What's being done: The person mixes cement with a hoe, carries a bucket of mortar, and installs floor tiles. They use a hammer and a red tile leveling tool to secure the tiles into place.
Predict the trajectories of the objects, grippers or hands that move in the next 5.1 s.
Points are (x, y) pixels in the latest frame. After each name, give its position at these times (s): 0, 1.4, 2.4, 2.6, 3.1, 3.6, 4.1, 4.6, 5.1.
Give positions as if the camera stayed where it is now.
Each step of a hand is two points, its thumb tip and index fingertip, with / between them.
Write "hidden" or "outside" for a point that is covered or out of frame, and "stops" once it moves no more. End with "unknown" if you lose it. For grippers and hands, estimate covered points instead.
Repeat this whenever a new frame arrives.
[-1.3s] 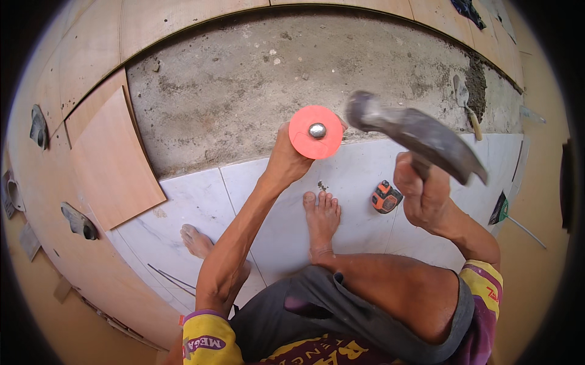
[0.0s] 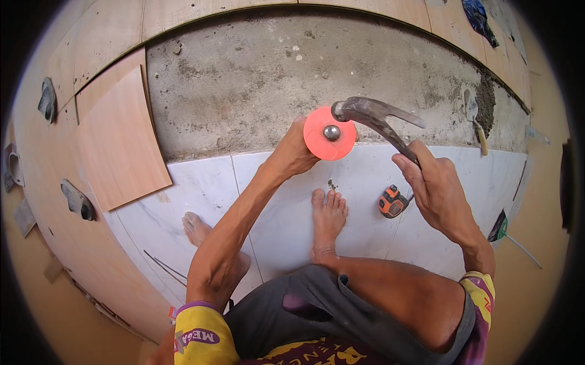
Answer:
steel chisel with orange-red hand guard: (330, 134) (324, 83) (303, 74) (324, 79) (340, 83) (340, 79) (342, 80) (338, 78) (337, 80)
claw hammer: (402, 148) (442, 62) (408, 70) (415, 77) (473, 75) (437, 56) (422, 53) (404, 73) (408, 67)
left hand: (337, 141)/(339, 124) (342, 94)/(341, 90) (325, 61)/(330, 65) (344, 71)/(345, 74) (357, 78)/(358, 81) (362, 82)/(361, 86) (362, 78)/(363, 82) (359, 78)/(360, 83) (356, 78)/(355, 79)
right hand: (407, 159)/(402, 137) (430, 45)/(426, 70) (404, 70)/(416, 96) (411, 75)/(420, 100) (438, 25)/(438, 52) (414, 43)/(423, 70) (408, 44)/(430, 69) (404, 47)/(425, 70) (400, 64)/(409, 87)

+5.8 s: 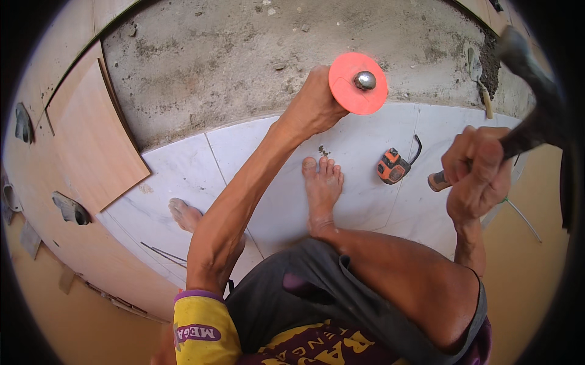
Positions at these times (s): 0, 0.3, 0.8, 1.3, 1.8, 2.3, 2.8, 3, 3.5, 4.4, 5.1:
steel chisel with orange-red hand guard: (356, 85) (337, 79) (316, 77) (336, 97) (299, 72) (329, 88) (323, 82) (312, 81) (335, 88) (326, 34) (366, 88)
claw hammer: (514, 143) (499, 152) (452, 122) (401, 112) (432, 115) (398, 118) (401, 108) (438, 123) (436, 127) (452, 113) (434, 127)
left hand: (363, 97)/(362, 82) (344, 83)/(344, 72) (331, 83)/(326, 80) (334, 97)/(337, 88) (326, 80)/(335, 82) (339, 97)/(347, 96) (333, 87)/(339, 85) (327, 83)/(339, 83) (348, 98)/(353, 90) (354, 52)/(364, 49) (370, 97)/(376, 87)
right hand: (463, 131)/(453, 143) (481, 146)/(462, 156) (447, 125)/(433, 139) (399, 121)/(405, 122) (423, 122)/(420, 139) (397, 131)/(402, 134) (394, 119)/(393, 130) (428, 133)/(416, 143) (439, 146)/(429, 149) (449, 123)/(438, 143) (438, 138)/(438, 147)

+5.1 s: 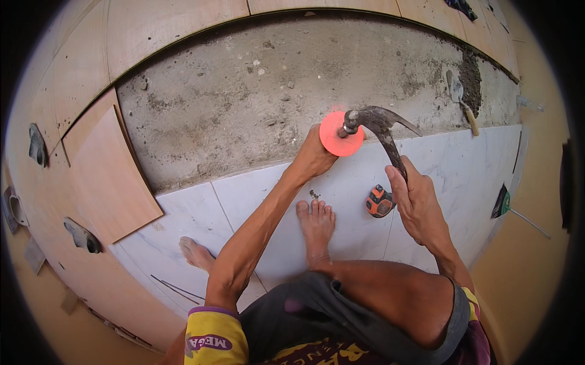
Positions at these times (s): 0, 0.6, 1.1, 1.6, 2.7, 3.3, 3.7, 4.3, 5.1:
steel chisel with orange-red hand guard: (341, 134) (322, 97) (347, 132) (348, 102) (339, 82) (367, 121) (354, 117) (372, 132) (358, 122)
claw hammer: (397, 162) (419, 159) (462, 176) (448, 150) (449, 157) (455, 146) (436, 145) (430, 162) (435, 168)
left hand: (346, 142)/(350, 132) (333, 109)/(350, 102) (351, 137)/(357, 129) (364, 110)/(373, 108) (357, 88)/(362, 80) (376, 128)/(385, 125) (368, 126)/(376, 123) (375, 134)/(377, 126) (366, 130)/(376, 128)
right hand: (399, 172)/(404, 179) (414, 162)/(410, 183) (445, 182)/(431, 192) (439, 156)/(431, 176) (438, 161)/(431, 177) (451, 151)/(443, 169) (432, 157)/(430, 159) (427, 171)/(428, 176) (427, 191)/(424, 195)

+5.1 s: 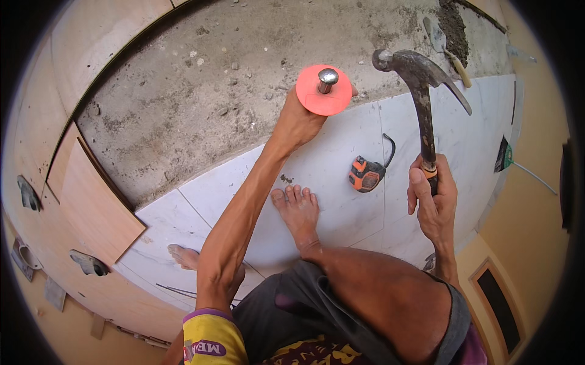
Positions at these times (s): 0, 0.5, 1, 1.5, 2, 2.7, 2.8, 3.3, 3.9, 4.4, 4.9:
steel chisel with orange-red hand guard: (324, 90) (335, 94) (272, 53) (297, 76) (301, 66) (327, 63) (308, 60) (335, 45) (378, 57) (373, 41) (405, 75)
claw hammer: (426, 135) (465, 135) (447, 116) (431, 69) (428, 3) (386, 57) (487, 73) (470, 104) (473, 115) (470, 121) (475, 120)
left hand: (335, 97)/(347, 93) (339, 105)/(342, 93) (308, 51)/(309, 53) (316, 80)/(325, 74) (317, 68)/(322, 70) (336, 71)/(336, 68) (330, 60)/(334, 61) (366, 43)/(366, 50) (397, 59)/(390, 62) (399, 45)/(392, 49) (415, 80)/(417, 77)
right hand: (417, 165)/(415, 169) (437, 182)/(431, 191) (434, 146)/(430, 160) (427, 100)/(425, 111) (434, 40)/(429, 45) (403, 85)/(423, 106) (491, 113)/(492, 138) (464, 125)/(460, 133) (469, 141)/(463, 147) (468, 144)/(463, 149) (479, 141)/(474, 147)

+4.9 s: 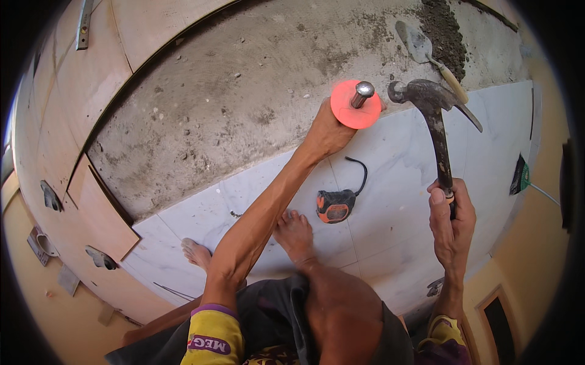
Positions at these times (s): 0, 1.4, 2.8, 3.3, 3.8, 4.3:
steel chisel with orange-red hand guard: (356, 104) (346, 96) (335, 105) (342, 121) (298, 63) (304, 114)
claw hammer: (441, 157) (437, 146) (461, 165) (404, 170) (465, 163) (414, 165)
left hand: (368, 108)/(373, 104) (366, 100)/(372, 97) (347, 116)/(356, 112) (346, 119)/(349, 111) (318, 79)/(330, 71) (317, 122)/(328, 115)
right hand: (441, 189)/(438, 194) (438, 182)/(440, 196) (448, 201)/(444, 207) (412, 201)/(423, 205) (440, 190)/(441, 205) (406, 199)/(415, 213)

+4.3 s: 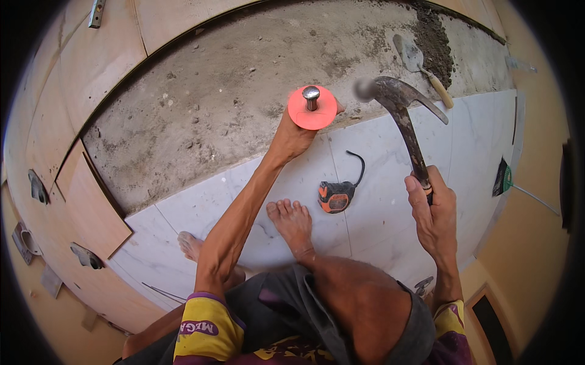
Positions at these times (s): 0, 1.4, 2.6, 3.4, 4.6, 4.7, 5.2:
steel chisel with orange-red hand guard: (313, 108) (319, 107) (306, 109) (304, 115) (309, 84) (301, 83) (302, 65)
claw hammer: (413, 149) (458, 141) (403, 142) (367, 145) (348, 46) (349, 66) (401, 58)
left hand: (324, 116)/(335, 110) (327, 124)/(331, 120) (316, 116)/(325, 115) (317, 121)/(322, 112) (316, 89)/(321, 90) (315, 86)/(320, 87) (327, 70)/(330, 76)
right hand: (408, 177)/(415, 191) (405, 174)/(411, 179) (394, 169)/(395, 181) (382, 172)/(392, 174) (358, 65)/(373, 83) (359, 79)/(379, 98) (388, 78)/(397, 105)

